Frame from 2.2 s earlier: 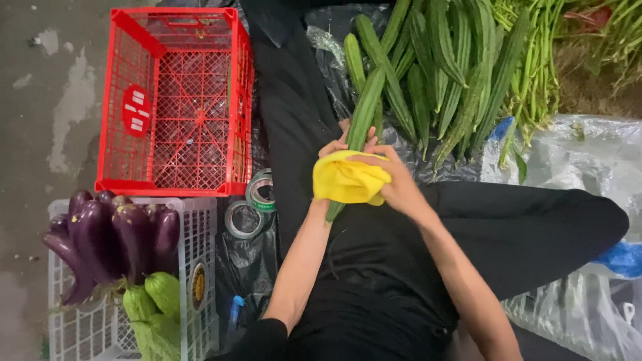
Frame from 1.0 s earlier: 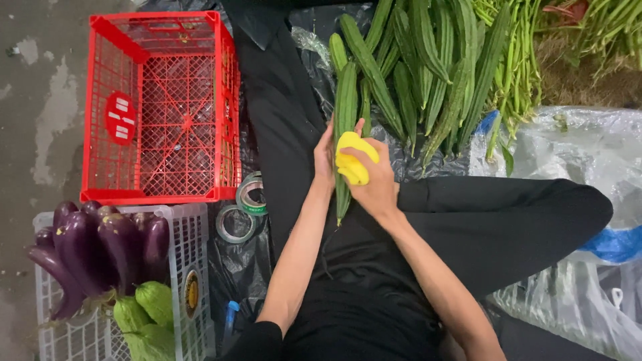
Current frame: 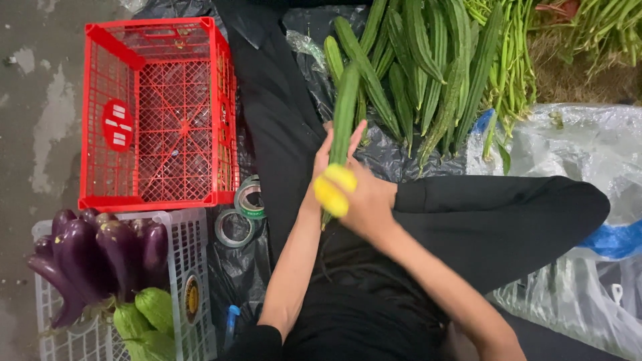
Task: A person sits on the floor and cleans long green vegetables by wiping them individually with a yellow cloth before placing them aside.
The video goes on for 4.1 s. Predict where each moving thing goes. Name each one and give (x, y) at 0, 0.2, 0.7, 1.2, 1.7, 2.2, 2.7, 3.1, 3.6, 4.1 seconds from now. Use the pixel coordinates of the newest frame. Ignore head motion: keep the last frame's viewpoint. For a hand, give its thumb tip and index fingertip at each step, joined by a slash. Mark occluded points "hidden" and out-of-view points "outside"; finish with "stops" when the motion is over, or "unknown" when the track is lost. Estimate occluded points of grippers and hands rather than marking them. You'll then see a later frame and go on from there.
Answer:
yellow cloth: (333, 191) (350, 120) (342, 138) (344, 181) (361, 92) (345, 163) (343, 163) (316, 229) (363, 119) (338, 128)
long ridged green gourd: (339, 145) (342, 152) (341, 160) (347, 145) (345, 149) (336, 131) (333, 169) (334, 156) (344, 160) (333, 162)
left hand: (329, 132)/(348, 119) (335, 139)/(341, 130) (333, 146)/(339, 145) (331, 134)/(347, 131) (337, 131)/(350, 115) (318, 125)/(343, 119) (330, 130)/(342, 111) (327, 128)/(347, 112) (343, 135)/(347, 120) (320, 142)/(324, 142)
right hand: (334, 191)/(327, 170) (357, 131)/(351, 102) (341, 148)/(338, 118) (348, 190)/(346, 162) (368, 113)/(372, 68) (337, 175)/(344, 146) (343, 180)/(336, 144) (320, 247)/(303, 221) (367, 143)/(362, 102) (347, 144)/(335, 115)

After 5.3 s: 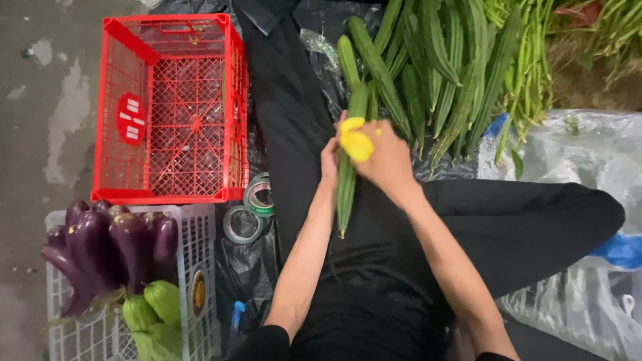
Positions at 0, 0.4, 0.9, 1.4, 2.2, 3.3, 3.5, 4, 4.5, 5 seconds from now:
yellow cloth: (355, 140) (345, 195) (357, 136) (347, 197) (366, 123) (390, 80) (381, 111) (341, 188) (363, 135) (352, 157)
long ridged green gourd: (348, 165) (348, 155) (348, 161) (355, 149) (353, 161) (354, 156) (351, 158) (351, 156) (344, 159) (335, 189)
left hand: (340, 138)/(344, 136) (341, 137)/(342, 112) (340, 127)/(349, 116) (349, 134)/(348, 108) (349, 138)/(354, 123) (352, 139)/(364, 113) (353, 127)/(361, 118) (353, 126)/(361, 141) (345, 129)/(350, 140) (335, 136)/(340, 142)
right hand: (352, 154)/(356, 132) (341, 211)/(340, 183) (355, 136)/(356, 114) (331, 230)/(340, 176) (360, 142)/(363, 115) (383, 83)/(391, 60) (370, 122)/(378, 100) (339, 210)/(332, 180) (357, 149)/(356, 125) (354, 145)/(342, 139)

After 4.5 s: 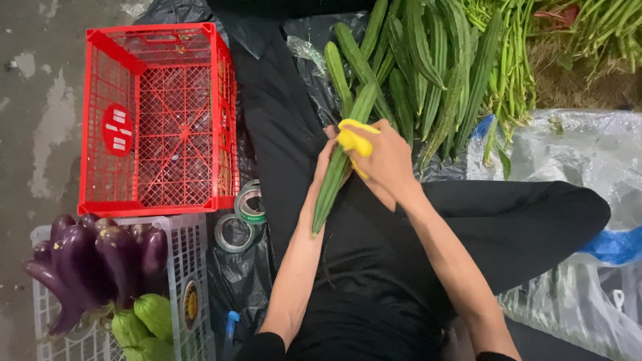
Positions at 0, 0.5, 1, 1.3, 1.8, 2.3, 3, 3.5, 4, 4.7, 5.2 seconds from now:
yellow cloth: (355, 139) (344, 162) (377, 130) (345, 146) (334, 153) (365, 106) (345, 167) (332, 207) (324, 231) (385, 108) (328, 192)
long ridged green gourd: (337, 163) (329, 193) (341, 165) (339, 178) (337, 182) (348, 169) (334, 183) (342, 167) (343, 170) (347, 168) (346, 162)
left hand: (337, 134)/(343, 144) (328, 141)/(333, 147) (340, 139)/(344, 124) (343, 139)/(348, 122) (345, 143)/(349, 127) (348, 143)/(350, 127) (332, 130)/(349, 138) (338, 138)/(349, 118) (345, 138)/(353, 119) (350, 133)/(361, 142) (339, 130)/(357, 147)
right hand: (349, 153)/(348, 130) (346, 150)/(334, 144) (375, 132)/(404, 82) (340, 157)/(347, 121) (325, 169)/(329, 142) (368, 112)/(370, 90) (343, 179)/(348, 158) (332, 220)/(332, 190) (324, 250)/(319, 226) (376, 105)/(409, 74) (327, 205)/(332, 178)

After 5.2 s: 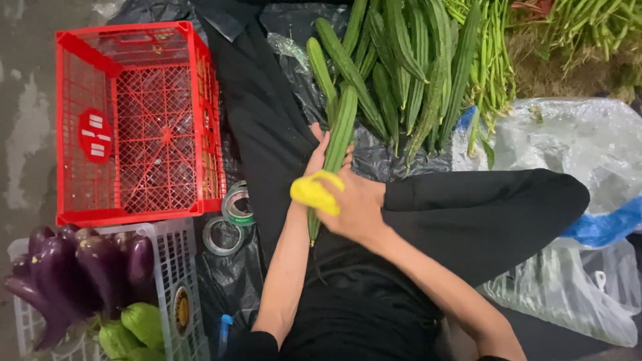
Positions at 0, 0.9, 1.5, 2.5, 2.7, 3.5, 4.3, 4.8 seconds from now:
yellow cloth: (316, 192) (370, 100) (329, 172) (366, 156) (369, 163) (375, 126) (322, 200) (333, 137)
long ridged green gourd: (333, 160) (338, 168) (328, 188) (335, 168) (340, 167) (341, 166) (335, 160) (331, 168)
left hand: (324, 128)/(343, 144) (341, 131)/(349, 149) (321, 138)/(328, 143) (353, 162)/(349, 157) (358, 163)/(353, 159) (356, 169)/(356, 155) (323, 136)/(343, 149) (327, 134)/(332, 132)
right hand: (315, 205)/(319, 178) (352, 90)/(367, 87) (316, 179)/(326, 157) (357, 142)/(352, 130) (357, 159)/(356, 147) (366, 122)/(396, 85) (315, 208)/(312, 173) (338, 145)/(342, 111)

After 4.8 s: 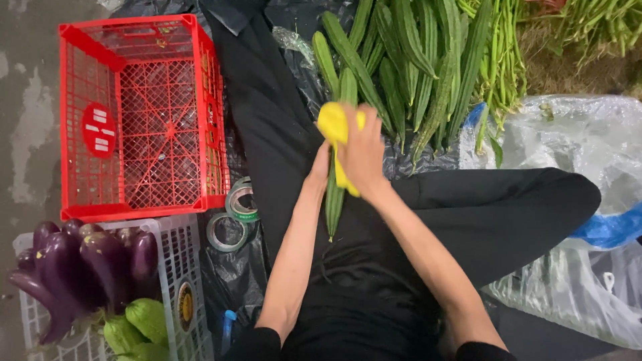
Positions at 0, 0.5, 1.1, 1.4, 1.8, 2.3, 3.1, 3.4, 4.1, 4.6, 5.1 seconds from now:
yellow cloth: (337, 133) (332, 146) (339, 113) (346, 118) (330, 200) (356, 113) (375, 167) (381, 166) (382, 166) (377, 165) (367, 170)
long ridged green gourd: (334, 165) (330, 177) (334, 169) (337, 172) (345, 156) (346, 167) (346, 167) (317, 148) (86, 100) (175, 114) (191, 136)
left hand: (330, 131)/(336, 129) (319, 125)/(333, 125) (329, 134)/(343, 132) (326, 134)/(342, 136) (330, 129)/(347, 137) (337, 133)/(351, 128) (350, 137)/(340, 129) (328, 135)/(316, 115) (164, 86)/(124, 58) (198, 120)/(178, 95) (199, 86)/(188, 71)
right hand: (341, 141)/(346, 107) (322, 150)/(333, 132) (338, 113)/(345, 92) (344, 119)/(351, 103) (326, 205)/(328, 179) (354, 105)/(359, 88) (382, 149)/(383, 137) (385, 146)/(396, 138) (386, 155)/(388, 147) (377, 149)/(382, 145) (368, 151)/(375, 146)

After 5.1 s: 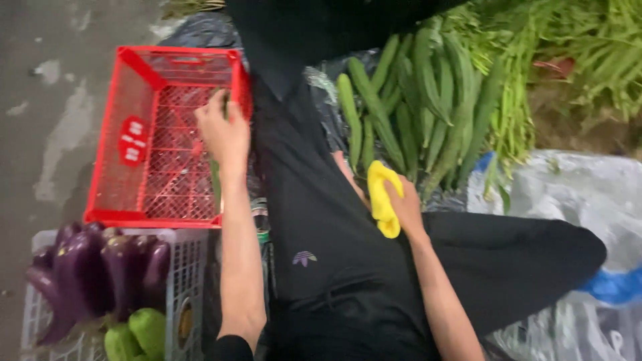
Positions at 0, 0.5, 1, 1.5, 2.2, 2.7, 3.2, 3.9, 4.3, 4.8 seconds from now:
yellow cloth: (382, 198) (444, 199) (455, 193) (395, 212) (429, 226) (391, 227) (394, 174) (401, 168) (389, 175) (386, 187)
long ridged green gourd: (377, 113) (373, 106) (374, 136) (374, 197) (416, 183) (357, 213) (366, 223) (388, 224) (375, 222) (378, 228)
left hand: (235, 105)/(227, 92) (405, 145)/(378, 140) (388, 165)/(376, 157) (379, 239)/(378, 230) (372, 195)/(399, 226) (335, 169)/(361, 168) (377, 206)/(374, 196) (400, 210)/(404, 201) (389, 217)/(393, 208) (389, 232)/(396, 218)
right hand: (385, 180)/(391, 175) (434, 176)/(434, 172) (439, 175)/(420, 169) (405, 186)/(382, 222) (408, 225)/(410, 202) (369, 224)/(377, 190) (384, 164)/(413, 135) (385, 157)/(410, 136) (384, 169)/(413, 129) (367, 185)/(383, 176)

